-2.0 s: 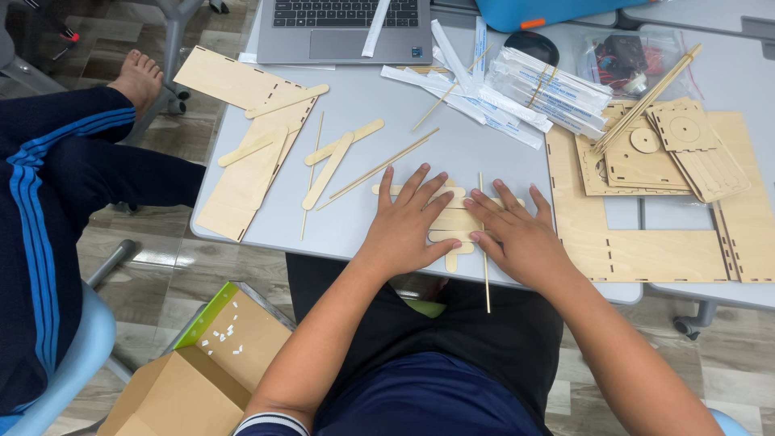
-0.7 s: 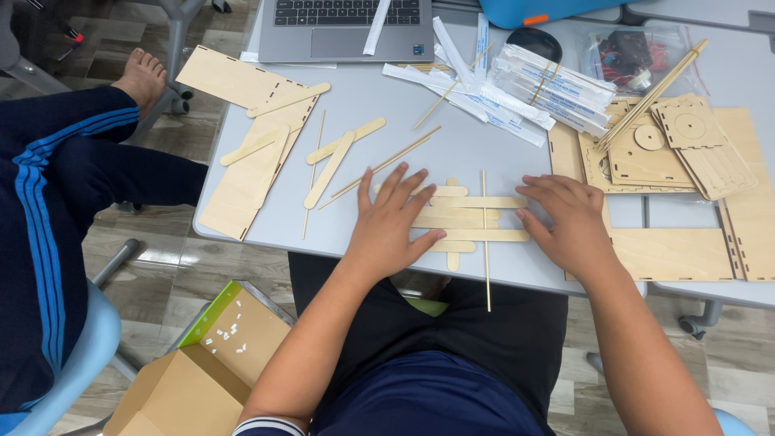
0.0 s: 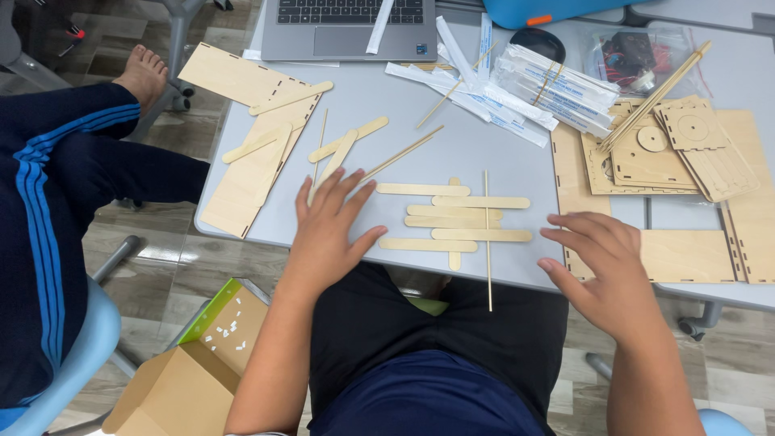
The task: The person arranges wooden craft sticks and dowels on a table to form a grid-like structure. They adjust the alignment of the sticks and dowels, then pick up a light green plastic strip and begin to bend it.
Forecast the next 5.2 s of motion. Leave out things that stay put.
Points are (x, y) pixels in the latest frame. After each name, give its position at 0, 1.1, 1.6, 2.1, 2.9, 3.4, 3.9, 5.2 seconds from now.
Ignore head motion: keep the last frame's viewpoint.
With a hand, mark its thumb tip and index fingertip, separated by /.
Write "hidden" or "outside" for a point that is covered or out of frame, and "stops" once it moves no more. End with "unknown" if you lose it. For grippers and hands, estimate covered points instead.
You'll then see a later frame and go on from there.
thin wooden dowel: (390, 160) (390, 160) (390, 160) (389, 162) (423, 208) (493, 262) (467, 278) (447, 263)
left hand: (383, 230)/(372, 184) (359, 261)/(345, 282) (369, 275)/(349, 296) (340, 206)/(335, 200) (382, 283)/(388, 283) (445, 339)/(449, 340) (375, 198)/(375, 181) (385, 186)/(386, 176)
right hand: (543, 267)/(546, 236) (508, 387)/(529, 395) (510, 385)/(523, 395) (483, 367)/(488, 361) (463, 354)/(467, 352) (455, 326)/(448, 327) (486, 314)/(492, 351) (460, 294)/(465, 326)

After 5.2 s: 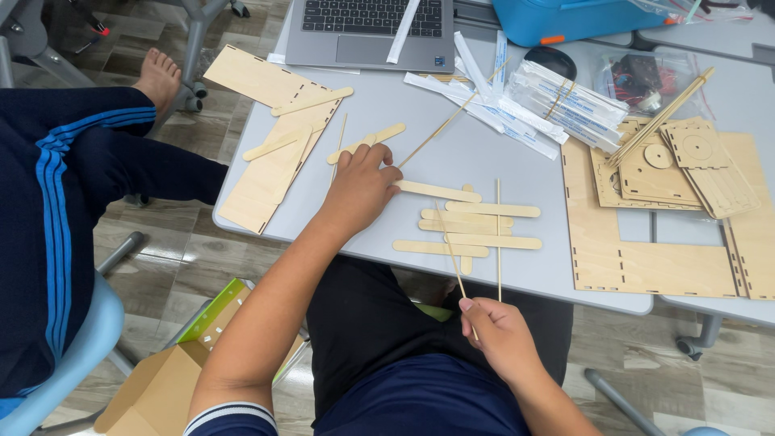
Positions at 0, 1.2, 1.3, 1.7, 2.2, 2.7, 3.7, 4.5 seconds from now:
thin wooden dowel: (455, 269) (441, 245) stops
wooden craft stick: (441, 248) (441, 248) (441, 248) (441, 248) (441, 248) (422, 255) (442, 252) (442, 249)
left hand: (396, 192)/(398, 181) (404, 194)/(406, 183) (404, 194)/(406, 183) (404, 195)/(405, 184) (403, 216)/(405, 203) (383, 270)/(391, 253) (399, 256)/(411, 243) (403, 255)/(412, 242)
right hand: (466, 301)/(471, 333) (440, 280)/(424, 289) (440, 280)/(424, 289) (438, 284)/(422, 289) (437, 284)/(421, 289) (436, 284)/(419, 288) (453, 289)/(431, 286) (442, 320)/(444, 290)

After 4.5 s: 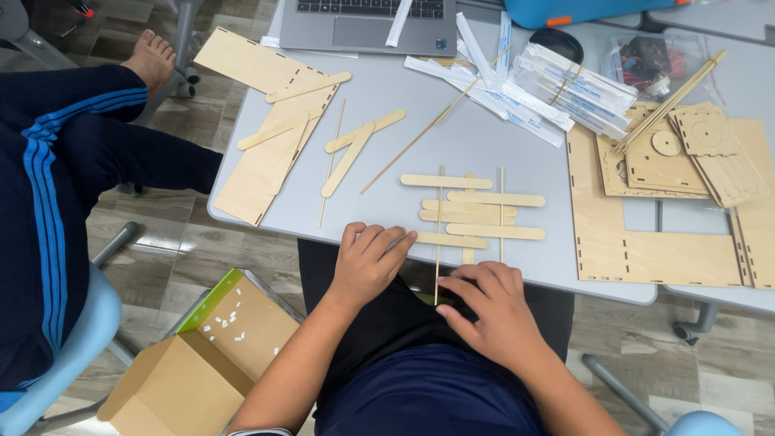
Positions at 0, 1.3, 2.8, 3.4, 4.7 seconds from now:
thin wooden dowel: (438, 235) (438, 236) (434, 221) stops
left hand: (404, 245)/(413, 232) (426, 282)/(425, 265) (419, 270)/(428, 294) (425, 283)/(420, 296) (410, 250)/(408, 227)
right hand: (443, 311)/(445, 280) (452, 214)/(461, 177) (452, 209)/(468, 168) (460, 236)/(468, 191) (484, 249)/(485, 209)

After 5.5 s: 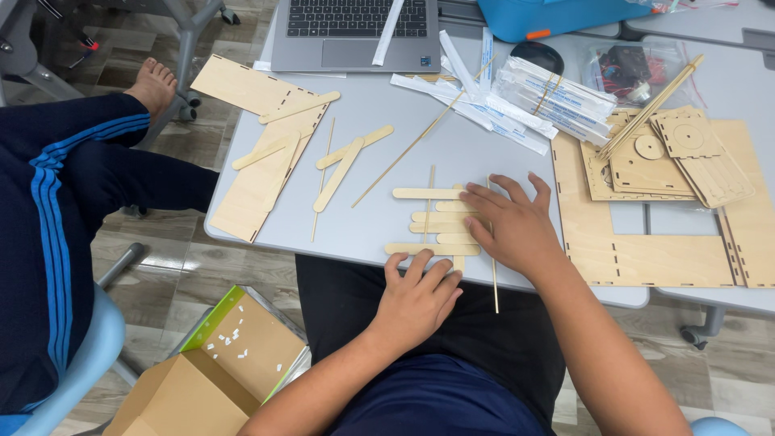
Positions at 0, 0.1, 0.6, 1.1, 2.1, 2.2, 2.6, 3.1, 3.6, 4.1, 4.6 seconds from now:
left hand: (458, 295)/(457, 274) (457, 295)/(456, 272) (457, 295)/(456, 269) (457, 293)/(455, 265) (455, 226)/(452, 184) (453, 228)/(450, 187) (453, 228)/(449, 188) (454, 224)/(450, 184) (407, 217)/(398, 177) (411, 222)/(406, 185) (412, 223)/(407, 183)
right hand: (469, 222)/(464, 199) (469, 223)/(463, 200) (468, 225)/(464, 198) (468, 224)/(464, 198) (463, 221)/(466, 184) (464, 222)/(465, 188) (463, 222)/(464, 188) (469, 219)/(471, 182) (523, 219)/(529, 184) (506, 223)/(509, 189) (506, 222)/(511, 185)

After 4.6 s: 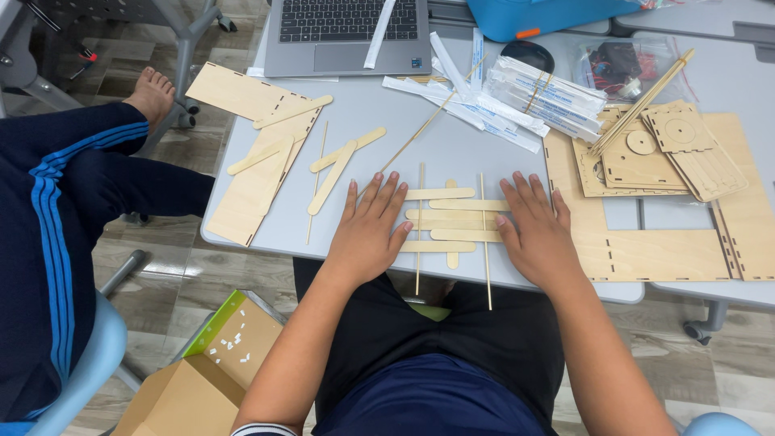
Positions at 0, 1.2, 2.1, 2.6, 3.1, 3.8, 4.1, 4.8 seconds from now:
brownish wooden dowel: (396, 156) (396, 156) (396, 156) (396, 156) (396, 156) (396, 156) (402, 152) (379, 123)
wooden craft stick: (332, 177) (332, 177) (332, 177) (336, 175) (409, 246) (589, 240) (520, 159) (489, 132)
left hand: (408, 223)/(402, 184) (333, 310)/(328, 286) (353, 296)/(357, 277) (333, 203)/(318, 193) (371, 274)/(380, 273) (404, 273)/(403, 263) (371, 189)/(364, 180) (367, 154)/(361, 155)
right hand: (502, 220)/(506, 184) (529, 363)/(525, 344) (507, 365)/(491, 333) (506, 359)/(491, 330) (501, 353)/(498, 332) (581, 285)/(590, 267) (547, 179)/(551, 165) (461, 72)/(455, 70)

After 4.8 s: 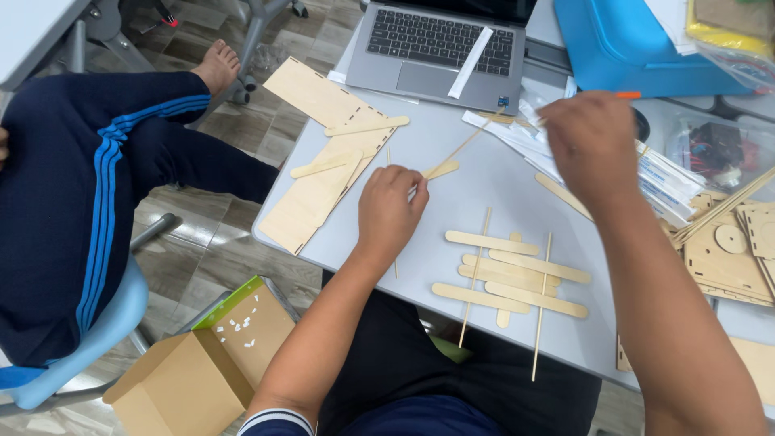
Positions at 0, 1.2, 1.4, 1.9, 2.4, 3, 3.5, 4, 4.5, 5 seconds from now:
brownish wooden dowel: (451, 155) (432, 185) (442, 180) (458, 161) (471, 171) (481, 168) (412, 146) (414, 160) stops
pale wooden dowel: hidden (651, 292) (542, 191) (454, 184) (483, 201) (486, 200) (676, 239) (648, 354) (643, 347) (603, 270)
white paper wrapper strip: hidden (508, 108) (508, 108) (508, 108) (508, 108) (508, 108) (508, 108) (508, 108) (508, 108) (516, 167)
left hand: (428, 182)/(422, 181) (397, 194)/(401, 186) (413, 186)/(415, 180) (441, 157)/(443, 155) (421, 180)/(422, 169) (467, 156)/(464, 158) (395, 150)/(392, 150) (453, 292)/(466, 218) (435, 263)/(443, 221) (498, 168)/(510, 161)
right hand: (550, 123)/(544, 120) (601, 248)/(597, 231) (544, 198)/(537, 187) (465, 180)/(456, 175) (582, 222)/(585, 211) (514, 192)/(515, 189) (695, 270)/(699, 273) (665, 399)/(670, 403) (682, 404)/(690, 409) (650, 312)/(655, 314)

